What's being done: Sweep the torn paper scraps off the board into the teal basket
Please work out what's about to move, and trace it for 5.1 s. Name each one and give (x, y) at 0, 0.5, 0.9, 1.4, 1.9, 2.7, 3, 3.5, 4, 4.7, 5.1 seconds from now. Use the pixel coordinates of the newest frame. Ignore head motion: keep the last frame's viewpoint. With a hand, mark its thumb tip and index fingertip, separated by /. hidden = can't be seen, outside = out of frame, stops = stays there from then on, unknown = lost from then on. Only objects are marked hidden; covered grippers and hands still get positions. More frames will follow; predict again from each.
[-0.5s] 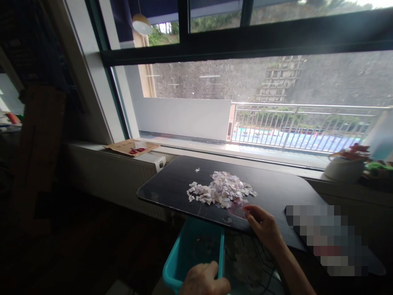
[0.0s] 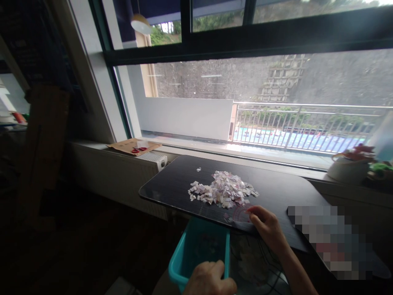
small pink sweeping tool: (243, 214) (236, 212) (232, 214) (231, 201) (230, 208) (229, 204) (227, 208) (231, 210) (225, 204) (223, 203) (222, 207)
left hand: outside/(223, 293) outside/(223, 292) outside/(222, 292) outside/(218, 291) outside/(216, 294) outside/(218, 294) outside/(217, 293) outside/(216, 294) outside/(215, 291) stops
right hand: (249, 214)/(246, 214) (244, 216)/(240, 215) (239, 216)/(236, 214) (235, 207)/(233, 204) (235, 211)/(231, 209) (234, 210)/(231, 207) (233, 211)/(230, 208) (235, 213)/(232, 215) (230, 209)/(227, 207) stops

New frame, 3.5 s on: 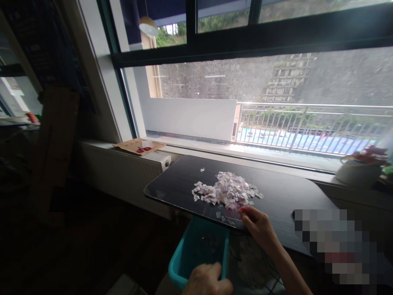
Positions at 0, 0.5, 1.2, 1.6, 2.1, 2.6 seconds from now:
small pink sweeping tool: (236, 211) (229, 205) (227, 204) (226, 208) (229, 206) (242, 207)
right hand: (240, 215)/(237, 216) (235, 210)/(232, 208) (233, 209)/(230, 207) (233, 210)/(230, 209) (235, 210)/(232, 208) (246, 212)/(243, 213)

